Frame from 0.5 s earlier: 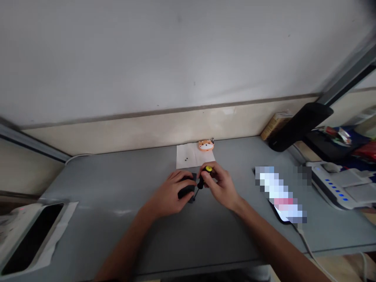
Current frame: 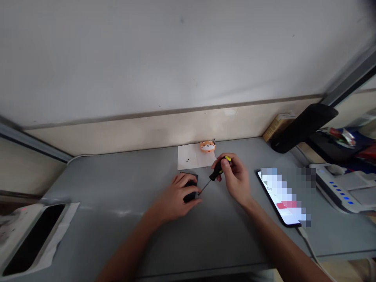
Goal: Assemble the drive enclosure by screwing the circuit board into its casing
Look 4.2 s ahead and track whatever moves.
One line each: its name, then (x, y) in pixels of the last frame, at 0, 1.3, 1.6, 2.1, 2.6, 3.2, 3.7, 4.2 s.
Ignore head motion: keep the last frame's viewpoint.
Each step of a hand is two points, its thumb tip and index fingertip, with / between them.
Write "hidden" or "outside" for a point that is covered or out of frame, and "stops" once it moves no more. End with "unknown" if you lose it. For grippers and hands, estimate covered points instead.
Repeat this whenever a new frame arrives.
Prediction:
black and yellow screwdriver: (217, 170) (230, 161) (231, 164) (218, 173) (205, 185) (211, 177) (223, 168) (228, 164)
dark enclosure cover with red logo: (189, 186) (186, 191) (194, 184) (196, 186) (199, 183) (209, 180) (216, 177) (221, 177)
dark enclosure base tray: hidden (186, 194) (194, 187) (195, 189) (187, 189) (189, 186) (193, 185) (200, 186)
green circuit board: hidden hidden hidden hidden hidden (193, 184) (197, 183) (203, 184)
left hand: (200, 199)/(201, 195) (186, 189)/(190, 175) (191, 186)/(189, 174) (191, 199)/(193, 178) (192, 200)/(194, 173) (189, 199)/(194, 173) (195, 194)/(197, 174) (204, 190)/(206, 175)
right hand: (221, 158)/(218, 162) (238, 151)/(234, 153) (234, 158)/(233, 158) (216, 167)/(214, 167) (198, 190)/(197, 184) (208, 176)/(207, 175) (219, 165)/(219, 164) (226, 160)/(226, 159)

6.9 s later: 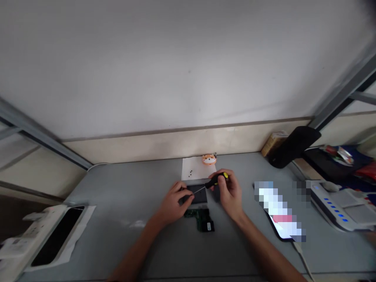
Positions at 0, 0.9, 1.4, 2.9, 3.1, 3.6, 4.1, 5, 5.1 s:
black and yellow screwdriver: (213, 182) (245, 174) (213, 195) (222, 168) (237, 157) (229, 168) (228, 167) (220, 219) (221, 222)
green circuit board: (201, 219) (201, 219) (201, 219) (211, 223) (209, 217) (205, 216) stops
left hand: (191, 195)/(193, 198) (199, 202)/(203, 196) (202, 195)/(205, 192) (215, 236)/(213, 221) (217, 230)/(214, 210) (183, 184)/(175, 192) (182, 184)/(178, 192) (173, 185)/(175, 187) (171, 184)/(174, 184)
right hand: (219, 175)/(216, 175) (251, 170)/(248, 168) (195, 200)/(204, 187) (220, 162)/(217, 167) (238, 156)/(235, 154) (225, 164)/(226, 165) (228, 162)/(227, 165) (207, 221)/(202, 210) (209, 227)/(203, 211)

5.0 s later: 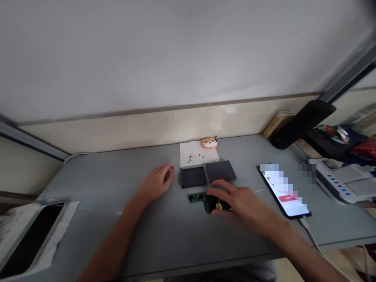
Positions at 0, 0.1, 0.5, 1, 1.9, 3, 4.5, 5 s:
black and yellow screwdriver: (228, 204) (227, 206) (221, 186) (214, 178) (220, 174) (226, 167) stops
green circuit board: (205, 201) (206, 202) (197, 180) (195, 176) (197, 177) (201, 179) (197, 176) (197, 176)
left hand: (172, 172)/(173, 174) (169, 171)/(172, 171) (176, 176)/(180, 172) (177, 177)/(181, 170) (177, 177)/(181, 168) (204, 181)/(209, 174) (178, 168)/(185, 165) (169, 166)/(165, 155)
right hand: (213, 207)/(207, 196) (215, 213)/(207, 197) (208, 191)/(201, 176) (204, 182)/(198, 171) (214, 181)/(204, 165) (213, 171)/(210, 159) (208, 165)/(209, 150) (213, 161)/(212, 149)

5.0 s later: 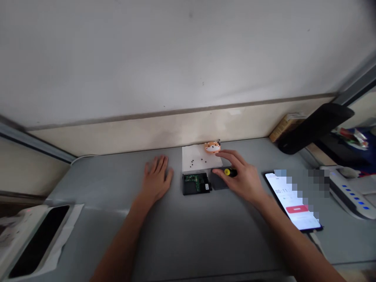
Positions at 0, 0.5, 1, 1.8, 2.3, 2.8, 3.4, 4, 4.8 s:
black and yellow screwdriver: (230, 172) (235, 169) (229, 155) (225, 150) (225, 155) (222, 158) (231, 157) (223, 178) (228, 159)
left hand: (171, 170)/(167, 158) (168, 184)/(170, 171) (188, 157)/(190, 149) (187, 158)/(190, 149) (183, 160)/(188, 151) (184, 160)/(189, 151) (182, 158)/(187, 149) (188, 193)/(190, 170) (203, 192)/(204, 169)
right hand: (215, 168)/(215, 155) (218, 166)/(220, 152) (220, 158)/(224, 160) (213, 156)/(223, 159) (221, 162)/(217, 158) (222, 161)/(212, 157) (223, 162)/(220, 160) (212, 178)/(209, 174) (226, 150)/(221, 159)

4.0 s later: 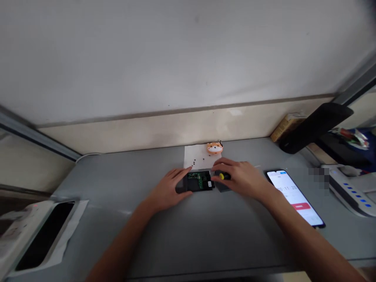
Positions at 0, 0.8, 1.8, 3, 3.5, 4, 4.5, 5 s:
black and yellow screwdriver: (225, 175) (230, 157) (233, 160) (231, 168) (230, 167) (228, 169) (225, 168) (216, 163)
left hand: (190, 190)/(192, 168) (206, 189)/(206, 166) (202, 180)/(202, 172) (179, 166)/(183, 158) (177, 164)/(183, 158) (205, 191)/(204, 170) (205, 189)/(206, 177) (204, 189)/(205, 181)
right hand: (214, 175)/(211, 172) (228, 147)/(223, 157) (239, 143)/(228, 159) (227, 155)/(223, 170) (227, 155)/(223, 171) (222, 157)/(221, 173) (222, 156)/(219, 171) (205, 156)/(214, 168)

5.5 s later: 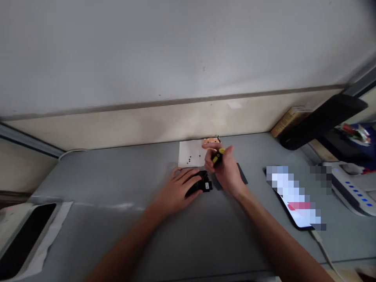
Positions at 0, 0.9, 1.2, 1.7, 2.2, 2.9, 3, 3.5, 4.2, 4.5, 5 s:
black and yellow screwdriver: (217, 159) (219, 161) (215, 161) (217, 162) (218, 161) (225, 160) (223, 158) (222, 158) (223, 160) (224, 157) (223, 152)
left hand: (200, 189)/(202, 181) (199, 188)/(202, 182) (200, 188)/(202, 182) (200, 188)/(202, 183) (200, 188)/(201, 183) (202, 188)/(203, 181) (203, 188)/(204, 182) (202, 188)/(203, 182) (201, 189)/(204, 182) (202, 190)/(203, 182) (188, 177)/(196, 173)
right hand: (226, 145)/(204, 152) (215, 152)/(218, 158) (221, 148)/(211, 156) (227, 144)/(216, 158) (225, 147)/(217, 158) (224, 149)/(221, 157) (236, 141)/(215, 151) (237, 138)/(214, 150) (224, 150)/(224, 156) (215, 154)/(217, 156) (218, 147)/(219, 150)

